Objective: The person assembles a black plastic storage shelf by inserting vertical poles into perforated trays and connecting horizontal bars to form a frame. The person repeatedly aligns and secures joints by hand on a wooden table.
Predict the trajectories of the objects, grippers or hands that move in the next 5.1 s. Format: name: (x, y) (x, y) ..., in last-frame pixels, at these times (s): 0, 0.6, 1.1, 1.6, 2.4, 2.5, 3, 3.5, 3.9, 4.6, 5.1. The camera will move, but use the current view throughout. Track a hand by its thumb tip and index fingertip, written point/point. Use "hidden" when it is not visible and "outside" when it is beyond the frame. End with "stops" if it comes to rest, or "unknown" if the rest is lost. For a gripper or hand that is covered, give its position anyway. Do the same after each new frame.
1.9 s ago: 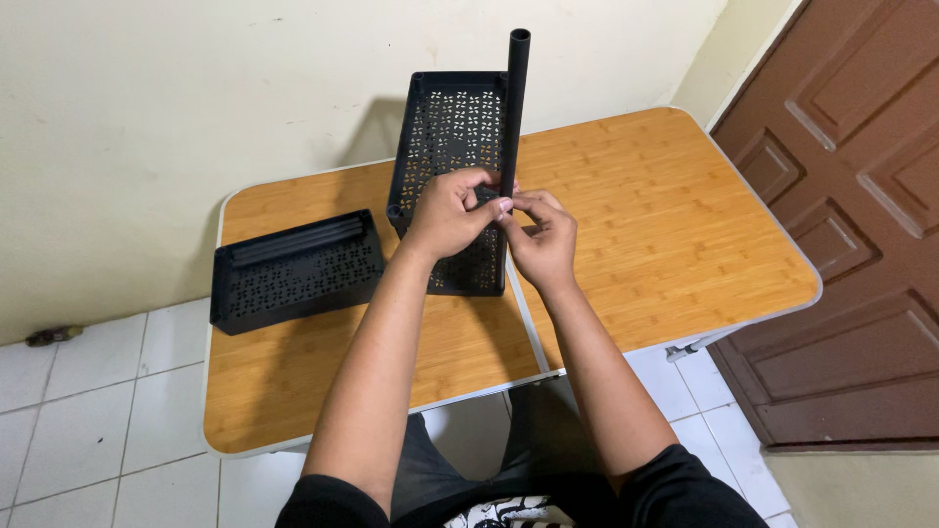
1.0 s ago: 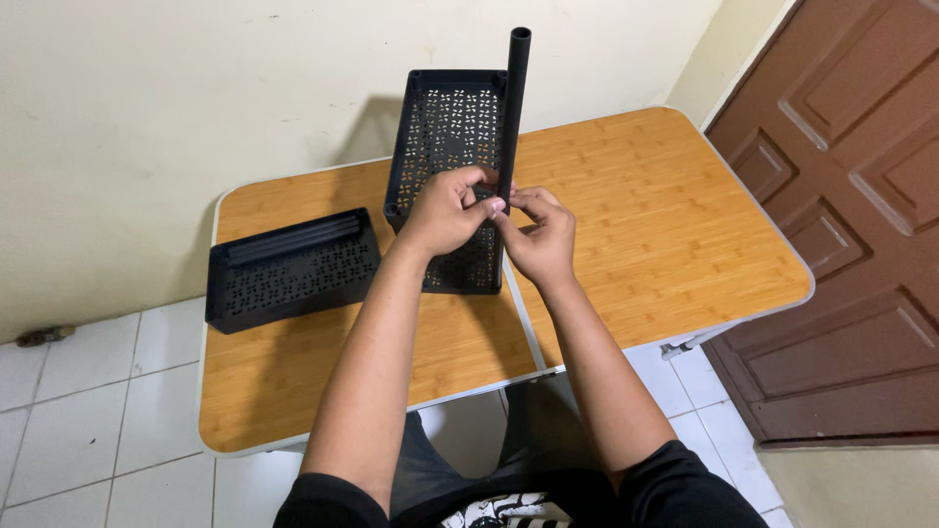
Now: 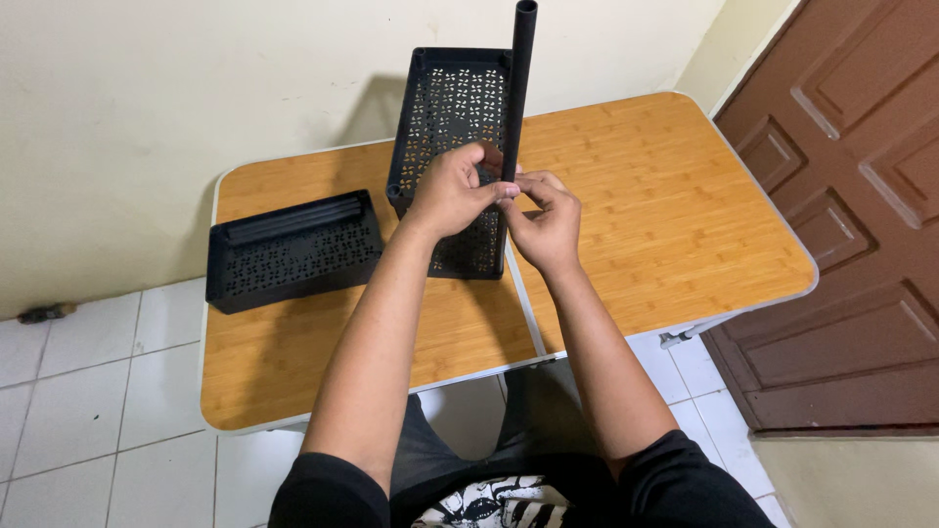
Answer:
black plastic pole: (516, 92) (517, 103) (509, 99) (460, 125) (368, 200) (325, 222) (163, 308) (173, 284) (188, 270) (184, 272) (205, 272)
black two-tier shelf frame: (455, 151) (452, 157) (454, 159) (461, 173) stops
left hand: (516, 190)/(508, 172) (516, 185)/(513, 171) (513, 184)/(496, 175) (500, 141)/(491, 135) (290, 142)/(285, 123) (261, 157)/(254, 139) (169, 244)/(152, 241) (223, 286)/(187, 277) (244, 295)/(195, 279) (240, 301)/(191, 286) (219, 297)/(204, 285)
right hand: (503, 197)/(507, 185) (499, 200)/(503, 185) (501, 197)/(504, 183) (514, 181)/(524, 173) (494, 178)/(490, 156) (465, 188)/(461, 165) (357, 259)/(355, 245) (343, 259)/(338, 248) (350, 254)/(347, 243) (346, 255)/(343, 237) (343, 257)/(364, 218)

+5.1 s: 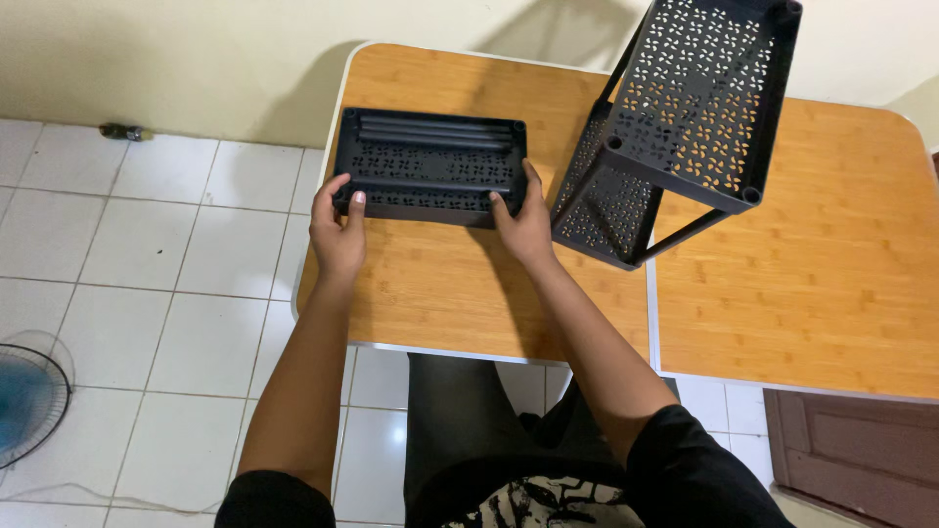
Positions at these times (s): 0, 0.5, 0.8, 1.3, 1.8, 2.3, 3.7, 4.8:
black plastic pole: (430, 185) (645, 250) stops
black two-tier shelf frame: (666, 138) (666, 138) (666, 138) (682, 143) (678, 144) (681, 145) (738, 205) (753, 233)
left hand: (360, 195)/(348, 177) (416, 184)/(387, 150) (570, 183)/(559, 135) (709, 190)/(711, 173) (708, 187)/(713, 175) (708, 230)/(686, 203) (772, 259)/(753, 230) (694, 181)/(674, 185)
right hand: (494, 196)/(529, 160) (513, 233)/(539, 177) (678, 226)/(691, 196) (726, 208)/(717, 201) (727, 207)/(721, 217) (730, 216)/(714, 216) (821, 219)/(889, 160) (693, 288)/(725, 255)

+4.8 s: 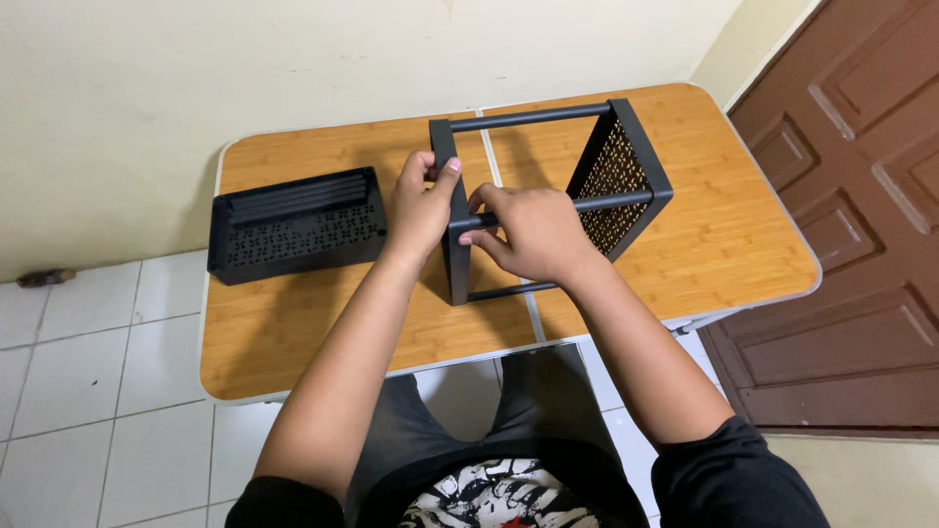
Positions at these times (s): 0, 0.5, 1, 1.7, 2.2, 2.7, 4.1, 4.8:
left hand: (455, 162)/(449, 169) (462, 194)/(482, 192) (460, 190)/(465, 196) (475, 210)/(461, 198) (469, 204)/(459, 197) (470, 206)/(459, 199) (457, 201)/(458, 193) (458, 207)/(457, 198)

